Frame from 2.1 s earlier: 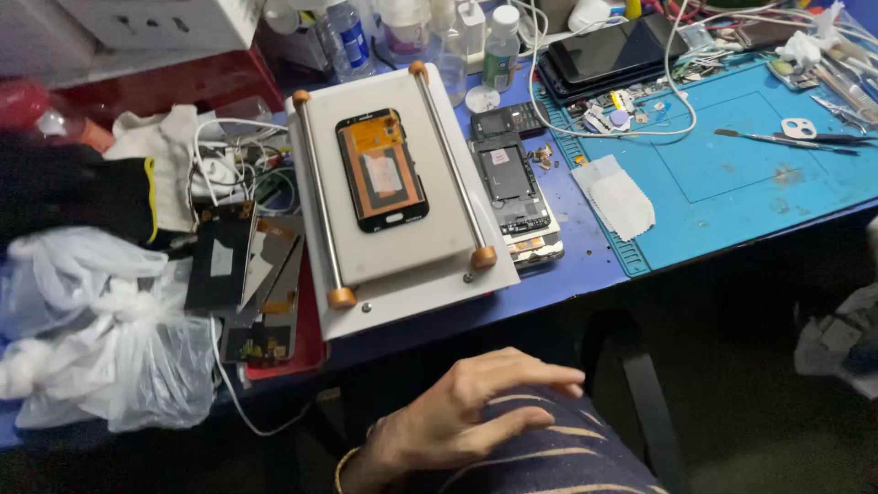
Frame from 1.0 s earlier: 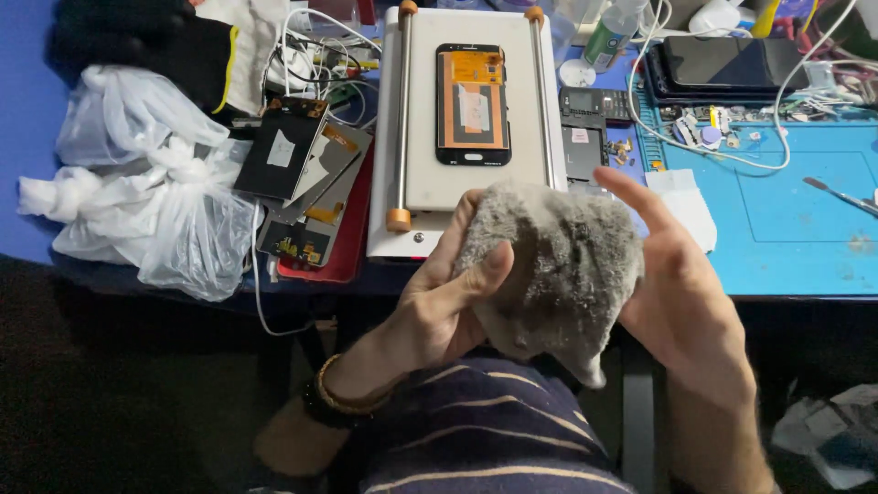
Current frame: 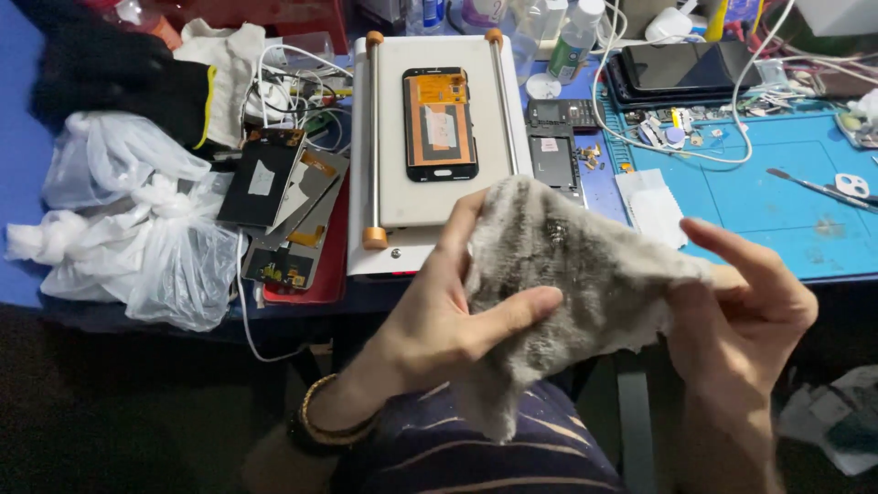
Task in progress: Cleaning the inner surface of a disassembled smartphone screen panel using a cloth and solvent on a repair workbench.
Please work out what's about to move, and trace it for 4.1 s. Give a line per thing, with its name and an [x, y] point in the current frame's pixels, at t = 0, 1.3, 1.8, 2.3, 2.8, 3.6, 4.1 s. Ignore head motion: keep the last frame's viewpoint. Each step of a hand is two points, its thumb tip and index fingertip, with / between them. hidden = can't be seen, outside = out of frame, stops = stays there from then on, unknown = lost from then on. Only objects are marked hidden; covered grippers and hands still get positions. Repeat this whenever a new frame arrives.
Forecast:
grey cleaning cloth: [562, 288] [607, 276] [550, 369] [486, 329] [484, 265] [511, 273] [517, 380]
clear plastic spray bottle: [524, 38] [524, 38] [524, 38] [518, 47] [677, 353] [570, 381] [647, 120]
left hand: [552, 302]/[525, 196] [532, 269]/[508, 252] [556, 333]/[539, 293] [510, 316]/[510, 320] [441, 229]/[501, 227] [475, 243]/[534, 245] [509, 321]/[560, 329]
right hand: [690, 282]/[726, 231] [730, 236]/[736, 251] [584, 56]/[610, 18] [498, 8]/[506, 0] [687, 345]/[726, 240] [615, 358]/[566, 319] outside

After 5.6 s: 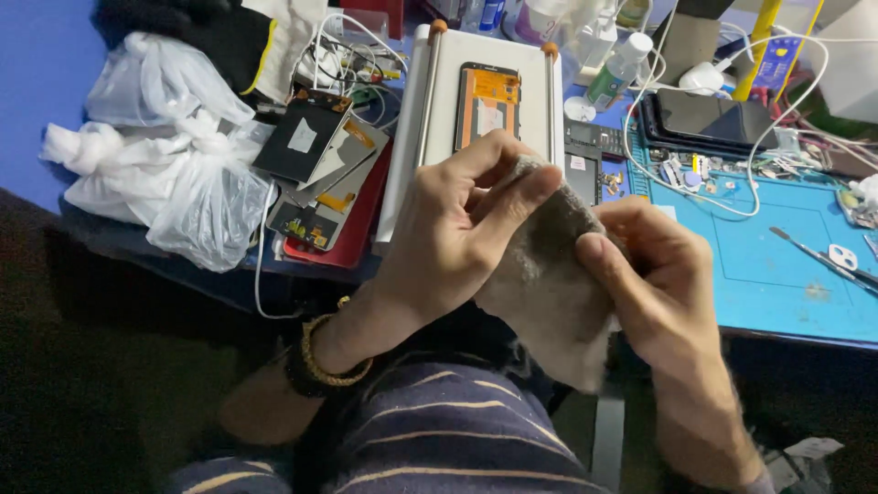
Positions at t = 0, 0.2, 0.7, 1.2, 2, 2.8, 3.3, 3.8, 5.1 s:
grey cleaning cloth: [551, 281] [549, 268] [603, 318] [598, 292] [552, 193] [565, 203] [557, 171] [527, 174] [533, 193]
left hand: [549, 189]/[537, 199] [549, 185]/[549, 191] [592, 266]/[616, 294] [594, 330]/[574, 323] [478, 215]/[459, 177] [485, 234]/[474, 199] [479, 215]/[440, 172] [510, 221]/[425, 147] [494, 238]/[408, 114]
right hand: [580, 243]/[576, 231] [594, 238]/[581, 246] [678, 279]/[642, 278] [590, 301]/[589, 274] [554, 223]/[524, 194] [568, 226]/[538, 201] [568, 196]/[533, 178] [548, 233]/[504, 180] [539, 227]/[505, 191]

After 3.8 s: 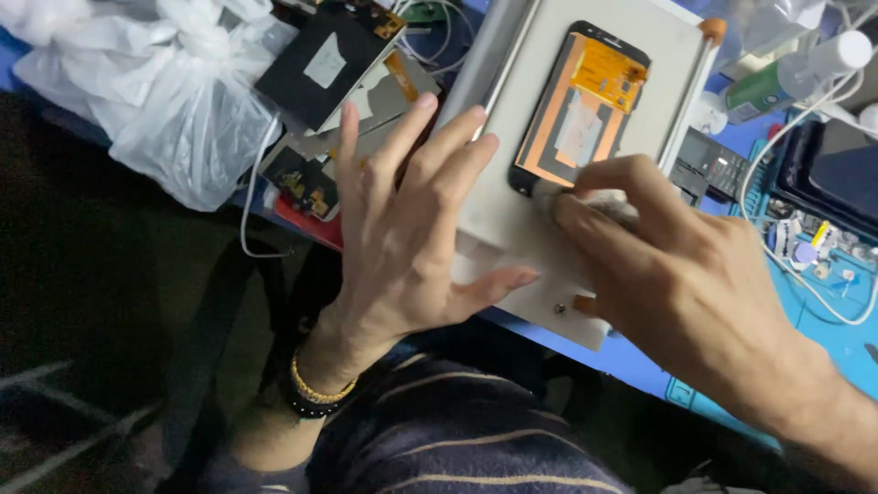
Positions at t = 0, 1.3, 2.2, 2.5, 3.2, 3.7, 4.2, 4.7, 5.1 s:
grey cleaning cloth: [590, 209] [588, 223] [622, 232] [657, 243] [622, 223] [588, 196] [628, 210] [574, 201] [603, 223]
left hand: [540, 270]/[480, 134] [514, 276]/[478, 73] [495, 273]/[503, 122] [494, 263]/[508, 120] [491, 267]/[499, 121] [495, 260]/[507, 133] [496, 258]/[505, 128] [491, 258]/[498, 119] [491, 258]/[500, 121]
right hand: [580, 282]/[558, 208] [575, 264]/[557, 206] [598, 270]/[586, 223] [637, 271]/[613, 229] [610, 259]/[585, 212] [598, 232]/[566, 185] [621, 231]/[583, 193] [578, 237]/[545, 197] [604, 261]/[570, 222]

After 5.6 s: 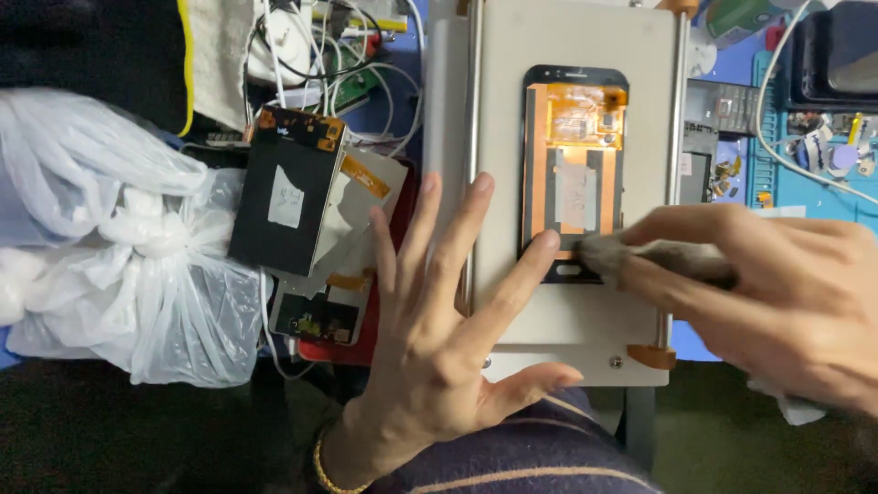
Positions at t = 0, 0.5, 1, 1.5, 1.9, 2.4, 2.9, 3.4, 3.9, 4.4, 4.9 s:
grey cleaning cloth: [656, 258] [726, 245] [678, 255] [660, 203] [662, 243] [750, 225] [656, 179] [655, 165] [650, 130] [649, 109] [653, 97]
left hand: [578, 387]/[551, 243] [641, 374]/[603, 257] [667, 364]/[618, 250] [642, 372]/[626, 247] [625, 376]/[623, 251] [663, 369]/[614, 240] [650, 366]/[608, 247] [652, 375]/[608, 259] [649, 376]/[609, 258] [649, 381]/[610, 263] [650, 379]/[615, 258]
right hand: [683, 295]/[648, 251] [727, 275]/[690, 242] [716, 320]/[666, 256] [683, 300]/[668, 229] [677, 340]/[671, 257] [747, 255]/[720, 217] [721, 256]/[653, 185] [708, 217]/[656, 166] [690, 182]/[650, 136] [692, 149]/[650, 106] [698, 144]/[653, 107]

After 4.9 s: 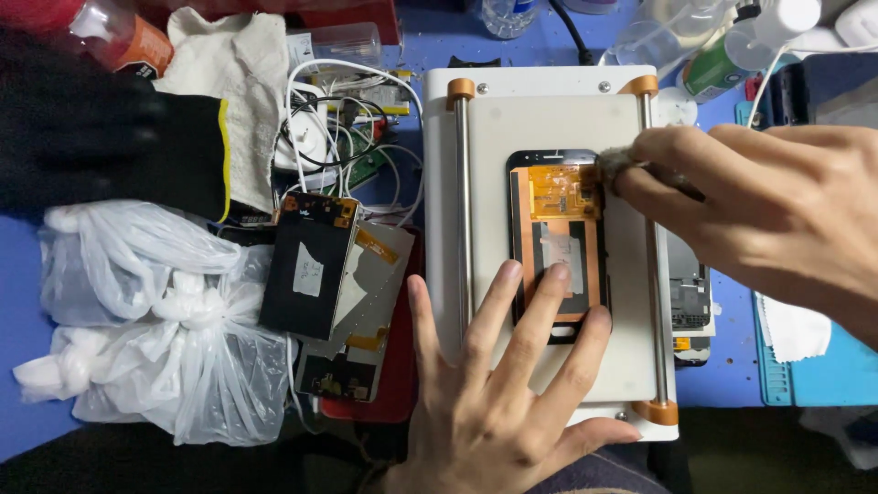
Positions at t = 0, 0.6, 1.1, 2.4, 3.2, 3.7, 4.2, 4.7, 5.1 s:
grey cleaning cloth: [626, 165] [665, 125] [626, 128] [599, 123] [572, 133] [574, 129] [586, 124] [628, 118] [612, 124]
right hand: [672, 205]/[625, 174] [664, 148]/[618, 144] [642, 147]/[600, 156] [615, 142]/[567, 150] [614, 152]/[548, 159] [616, 147]/[549, 155] [616, 137]/[558, 158] [649, 135]/[600, 146] [645, 147]/[586, 153]

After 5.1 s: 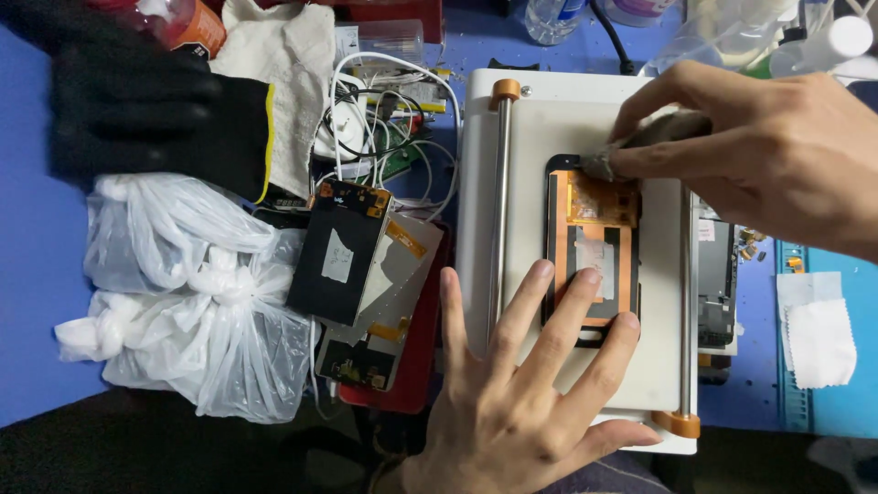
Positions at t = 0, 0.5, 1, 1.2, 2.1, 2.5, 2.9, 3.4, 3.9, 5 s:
grey cleaning cloth: [645, 140] [692, 143] [648, 143] [729, 148] [676, 165] [632, 161] [640, 169] [627, 177] [619, 134] outside
left hand: [658, 442]/[626, 324] [661, 447]/[625, 328] [655, 442]/[625, 327] [657, 444]/[625, 328] [657, 446]/[622, 328] [655, 446]/[621, 332] [658, 445]/[624, 330] [658, 443]/[621, 332] [660, 448]/[624, 333] outside
right hand: [677, 164]/[618, 167] [697, 157]/[644, 168] [681, 163]/[622, 169] [721, 157]/[695, 169] [700, 179]/[637, 182] [678, 186]/[611, 182] [692, 195]/[615, 188] [679, 202]/[604, 197] [658, 162]/[602, 151] outside

